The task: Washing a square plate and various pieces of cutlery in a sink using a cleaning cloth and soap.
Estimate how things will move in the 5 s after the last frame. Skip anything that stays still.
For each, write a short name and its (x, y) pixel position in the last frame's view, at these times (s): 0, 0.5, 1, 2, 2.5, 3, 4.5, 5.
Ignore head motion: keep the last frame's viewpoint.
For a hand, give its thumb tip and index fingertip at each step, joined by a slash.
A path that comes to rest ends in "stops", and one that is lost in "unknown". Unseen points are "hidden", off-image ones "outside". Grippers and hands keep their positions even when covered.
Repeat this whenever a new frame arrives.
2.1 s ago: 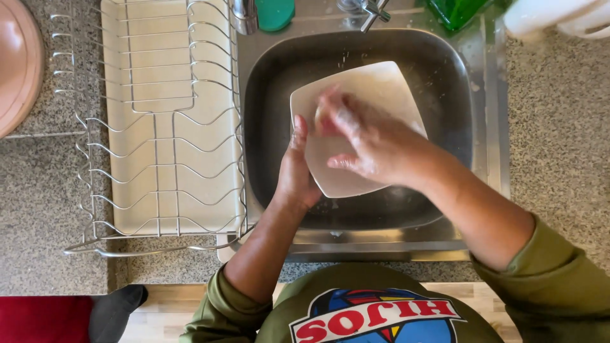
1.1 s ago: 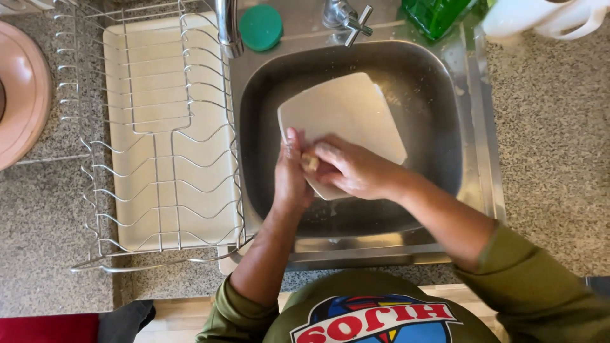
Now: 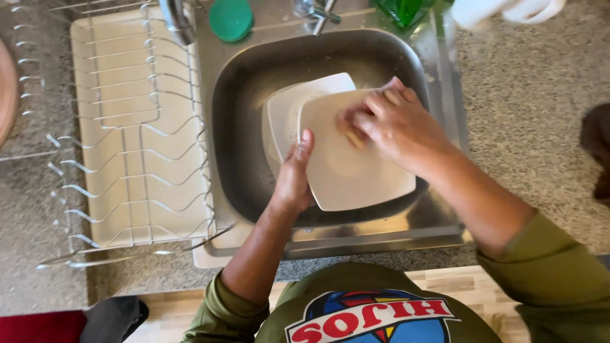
white square bowl: (356, 150) (447, 109) (525, 74) (518, 79) stops
pink cleaning cloth: (360, 126) (407, 148) (478, 116) outside outside outside outside outside
left hand: (308, 129)/(323, 125) (406, 81)/(413, 88) (455, 64)/(452, 86) outside outside outside outside outside
right hand: (360, 137)/(354, 130) (423, 168)/(416, 148) (498, 130)/(489, 115) unknown

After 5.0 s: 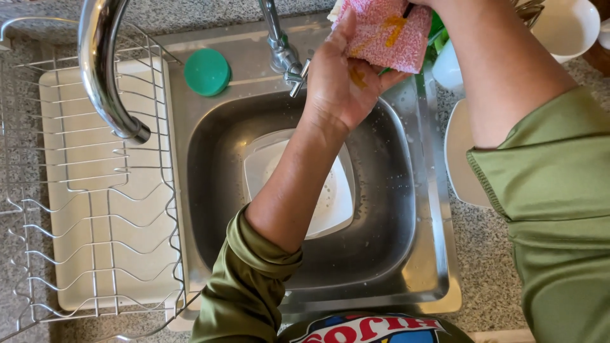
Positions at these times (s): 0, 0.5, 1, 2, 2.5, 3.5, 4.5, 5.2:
white square bowl: (307, 185) (307, 185) (307, 185) (307, 185) (307, 185) (297, 183) (266, 192) (252, 190)
pink cleaning cloth: (383, 33) (299, 155) (276, 206) (273, 187) (269, 212) (265, 215) (265, 215) (260, 195)
left hand: (349, 13)/(375, 9) (299, 140)/(306, 125) (327, 220)/(315, 177) (254, 156)/(278, 131) (222, 147)/(261, 116) (252, 183)/(245, 172) (225, 190)/(238, 172) (261, 218)/(226, 176)

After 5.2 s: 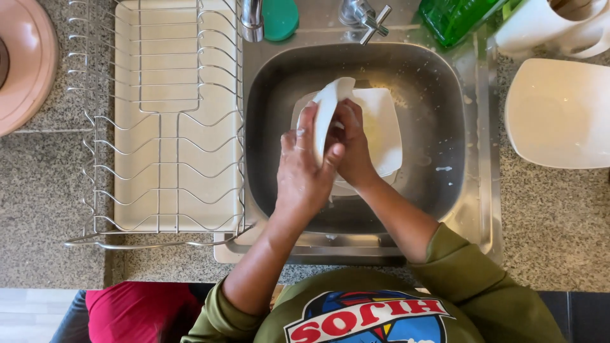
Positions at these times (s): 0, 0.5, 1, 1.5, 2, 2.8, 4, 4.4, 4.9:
white square bowl: (330, 122) (339, 139) (342, 140) (343, 139) (350, 140) (362, 134) (341, 125) (347, 127) (342, 125)
pink cleaning cloth: (341, 124) (354, 101) (359, 144) (359, 145) (365, 135) (330, 124) (323, 158) (326, 158) (321, 162)
left hand: (342, 144)/(309, 104) (292, 133)/(285, 119) (296, 136)/(296, 127) (300, 132)/(297, 120) (306, 138)/(306, 122) (303, 129)/(318, 125) (294, 123)/(302, 112) (299, 126)/(305, 115) (295, 124)/(299, 110)
right hand: (319, 134)/(324, 107) (348, 133)/(340, 130) (353, 167)/(352, 157) (357, 156)/(358, 156) (361, 143)/(357, 140) (325, 153)/(323, 146) (333, 167)/(329, 155) (329, 165)/(320, 149) (325, 167)/(317, 148)

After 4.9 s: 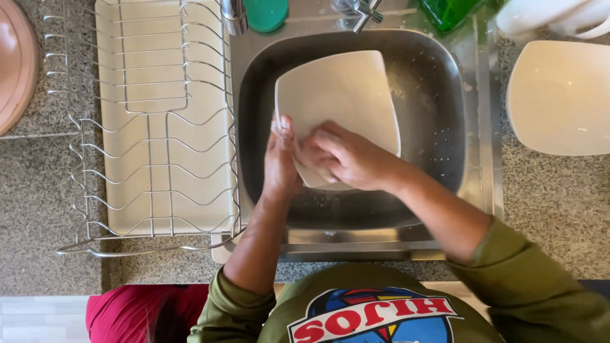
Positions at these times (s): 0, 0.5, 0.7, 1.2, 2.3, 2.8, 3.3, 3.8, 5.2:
white square bowl: (336, 117) (330, 119) (352, 132) (342, 118) (374, 101) (358, 120) (338, 102) (329, 105) (329, 105)
pink cleaning cloth: (315, 157) (316, 161) (358, 83) (391, 87) (374, 122) (358, 68) (398, 92) (320, 81) (355, 43)
left hand: (287, 118)/(292, 102) (280, 120)/(285, 107) (297, 130)/(302, 118) (286, 121)/(288, 111) (369, 155)/(367, 141) (341, 144)/(342, 130) (303, 125)/(302, 108) (299, 121)/(296, 106) (298, 128)/(296, 113)
right hand: (321, 161)/(311, 142) (319, 161)/(319, 160) (352, 109)/(351, 102) (394, 111)/(387, 108) (363, 133)/(364, 110) (347, 60)/(363, 55) (398, 71)/(387, 46) (310, 88)/(307, 67) (357, 54)/(340, 30)

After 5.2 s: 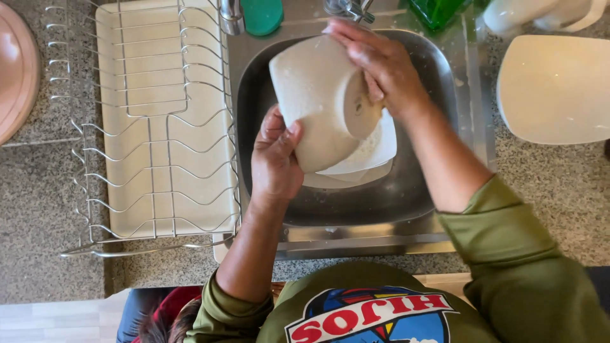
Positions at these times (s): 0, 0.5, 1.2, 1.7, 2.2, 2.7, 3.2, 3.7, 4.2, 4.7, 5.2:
white square bowl: (325, 103) (315, 96) (320, 93) (319, 82) (381, 107) (524, 92) (542, 95) (530, 96) (537, 95) stops
pink cleaning cloth: (348, 43) (317, 82) (371, 84) (369, 96) (424, 132) outside outside outside (595, 27) outside outside
left hand: (296, 126)/(294, 112) (297, 118)/(294, 101) (315, 127)/(309, 114) (316, 113)/(313, 95) (373, 176)/(384, 154) (514, 160)/(543, 150) (514, 143)/(532, 140) (506, 141)/(520, 135) (473, 127)/(482, 109) (329, 139)/(327, 124) (313, 139)/(296, 113)
right hand: (351, 53)/(333, 31) (299, 119)/(282, 89) (370, 94)/(379, 52) (331, 128)/(361, 78) (447, 77)/(398, 74) (605, 93)/(605, 54) outside outside outside outside outside

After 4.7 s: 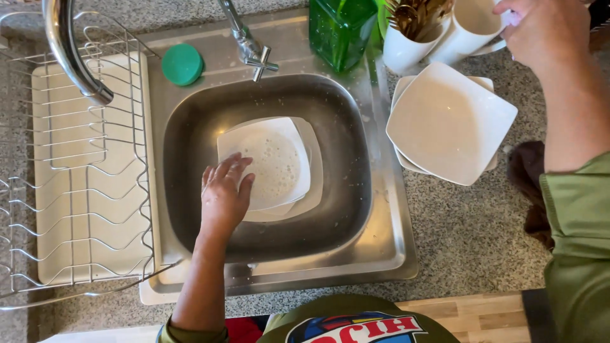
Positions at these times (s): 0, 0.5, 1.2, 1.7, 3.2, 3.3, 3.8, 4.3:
pink cleaning cloth: (515, 19) (524, 15) (263, 171) (254, 123) (278, 175) (288, 160) (231, 158) (274, 125)
left hand: (250, 176)/(249, 161) (238, 175)/(222, 152) (237, 169)/(221, 149) (234, 177)/(225, 149) (234, 164)/(227, 148) (233, 164)/(226, 148) (218, 158)/(224, 149) (234, 166)/(226, 149)
right hand: (506, 27)/(498, 8) outside/(530, 5) (259, 203)/(254, 176) (247, 144)/(255, 139) (288, 197)/(293, 198) (293, 181)/(301, 180) (240, 183)/(225, 169) (277, 163)/(280, 156)

